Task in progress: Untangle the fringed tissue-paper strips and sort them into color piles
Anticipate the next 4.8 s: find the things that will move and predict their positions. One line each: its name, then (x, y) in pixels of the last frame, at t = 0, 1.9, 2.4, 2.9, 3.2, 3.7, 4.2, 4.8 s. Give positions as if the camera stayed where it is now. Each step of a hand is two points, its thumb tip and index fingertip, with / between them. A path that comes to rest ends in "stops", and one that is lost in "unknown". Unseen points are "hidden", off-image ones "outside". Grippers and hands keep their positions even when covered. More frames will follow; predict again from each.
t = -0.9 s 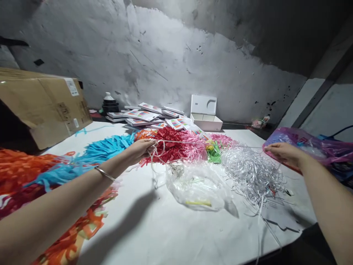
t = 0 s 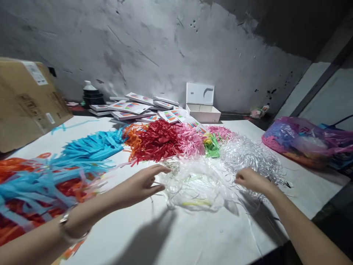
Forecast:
multicolored bunch of tissue tassels: (44, 202) (45, 218) (9, 154) (58, 180) (57, 173) (72, 169) (89, 166) (81, 204)
brown paper envelope: hidden hidden hidden hidden outside outside (36, 261) outside
left hand: (166, 185)/(172, 174) (44, 200)/(56, 191) (0, 144)/(14, 139) (61, 154)/(58, 156) (45, 167)/(47, 166) unknown

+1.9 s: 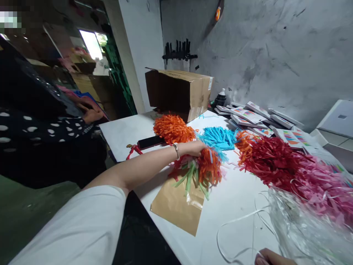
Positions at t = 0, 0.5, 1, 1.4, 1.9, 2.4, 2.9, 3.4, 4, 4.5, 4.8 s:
white ribbon: (234, 222) (234, 222) (234, 222) (234, 222) (234, 222) (234, 222) (234, 222) (234, 222) outside outside outside
multicolored bunch of tissue tassels: (200, 166) (211, 126) (212, 149) (212, 145) (224, 149) (239, 154) (217, 173) stops
brown paper envelope: (178, 204) (178, 204) (178, 204) (184, 193) (222, 189) (226, 205) (205, 215) stops
left hand: (203, 156)/(207, 154) (212, 120)/(215, 119) (221, 135)/(217, 135) (211, 139)/(211, 138) unknown

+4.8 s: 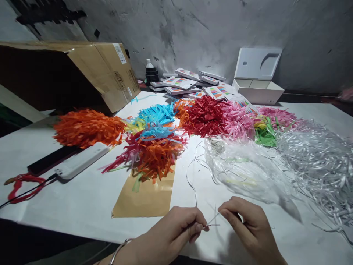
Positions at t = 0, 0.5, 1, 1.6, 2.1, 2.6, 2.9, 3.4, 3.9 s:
white ribbon: (207, 217) (193, 196) (210, 203) (188, 184) hidden hidden hidden hidden hidden
multicolored bunch of tissue tassels: (152, 152) (152, 152) (152, 152) (152, 152) (169, 152) (167, 152) (165, 151) stops
green tissue tassel: hidden hidden hidden hidden (153, 173) (153, 173) (153, 173) (154, 163) (163, 149)
yellow tissue tassel: (135, 126) (135, 126) (135, 126) (135, 126) (135, 126) (137, 131) (127, 137) (122, 148) (122, 148)
thin metal needle: (213, 225) (209, 215) hidden hidden hidden hidden hidden hidden hidden
left hand: (202, 223)/(205, 237) (198, 217)/(204, 223) (190, 203)/(187, 215) (135, 156)/(139, 146) (111, 155)/(121, 151) (148, 139)/(147, 136) (116, 127)/(117, 121) unknown
right hand: (224, 212)/(221, 220) (212, 212)/(207, 198) (254, 196)/(251, 203) (195, 169)/(194, 164) (174, 127)/(173, 129) (180, 147)/(178, 150) (186, 152)/(184, 156) (162, 163)/(156, 158) (150, 166)/(142, 161)

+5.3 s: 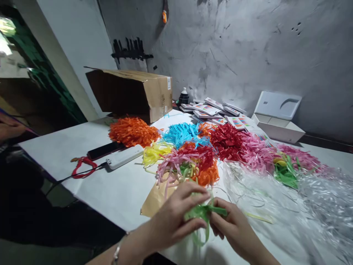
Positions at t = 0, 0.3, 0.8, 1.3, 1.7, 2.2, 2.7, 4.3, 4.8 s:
white ribbon: hidden (224, 250) (226, 250) (229, 250) (231, 250) (230, 250) (229, 250) hidden hidden
green tissue tassel: (201, 217) (207, 241) (221, 248) (220, 249) (221, 249) (222, 248) (221, 248) (229, 242) (229, 242)
yellow tissue tassel: (156, 153) (156, 153) (156, 153) (156, 153) (156, 153) (156, 153) (156, 153) (163, 141) (218, 207)
thin metal needle: hidden (247, 214) (240, 216) (232, 219) (233, 222) (233, 223) (231, 226) hidden hidden
left hand: (202, 214)/(210, 196) (220, 211)/(219, 213) (233, 221)/(231, 227) (229, 217)/(225, 219) (228, 217)/(225, 219) (229, 219)/(226, 221) (230, 223)/(226, 227) (166, 143)/(167, 144) (215, 204)/(222, 200)
right hand: (206, 209)/(209, 220) (247, 225)/(240, 227) (247, 220)/(240, 218) (237, 233)/(230, 234) (238, 235)/(233, 244) (239, 236)/(235, 246) (236, 235)/(231, 245) unknown

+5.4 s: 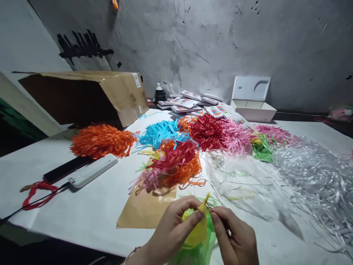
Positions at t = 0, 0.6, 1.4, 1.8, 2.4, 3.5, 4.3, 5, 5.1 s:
yellow tissue tassel: (196, 225) (194, 224) (174, 216) (163, 242) stops
pink tissue tassel: (148, 180) (148, 180) (148, 180) (152, 180) (176, 186) (179, 221) (182, 221) (188, 238) (188, 238)
red tissue tassel: (175, 156) (175, 156) (175, 156) (175, 156) (175, 156) (175, 156) (175, 156) (176, 163) (173, 165)
thin metal needle: hidden (211, 209) hidden hidden hidden hidden hidden (242, 186) (235, 189)
left hand: (204, 211)/(204, 218) (199, 210)/(202, 212) (208, 234)/(213, 235) (150, 174)/(151, 175) (181, 189)/(177, 199) (189, 207)/(192, 210) (189, 219)/(194, 225) (168, 170)/(170, 156) (171, 169)/(173, 166)
right hand: (215, 216)/(209, 217) (214, 219)/(209, 223) (245, 193)/(244, 198) unknown

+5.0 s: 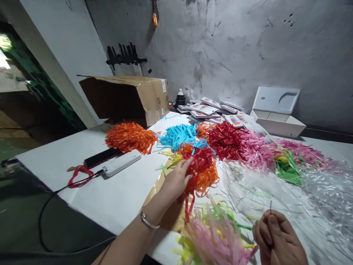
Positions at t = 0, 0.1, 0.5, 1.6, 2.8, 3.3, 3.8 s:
red tissue tassel: (197, 168) (195, 169) (194, 169) (201, 203) (201, 202) (208, 217) (202, 209)
thin metal needle: (271, 207) (262, 208) (227, 215) hidden hidden hidden hidden
left hand: (189, 173)/(191, 160) (191, 173)/(194, 170) (186, 177)/(184, 175) (180, 219)/(185, 221) (187, 205)/(197, 214) (206, 221)/(205, 227) (213, 220)/(216, 229)
right hand: (267, 214)/(267, 218) (260, 217)/(257, 218) (232, 226)/(228, 228) (225, 219)/(218, 227) (230, 229)/(223, 231) (229, 231)/(222, 226) (232, 228)/(226, 224)

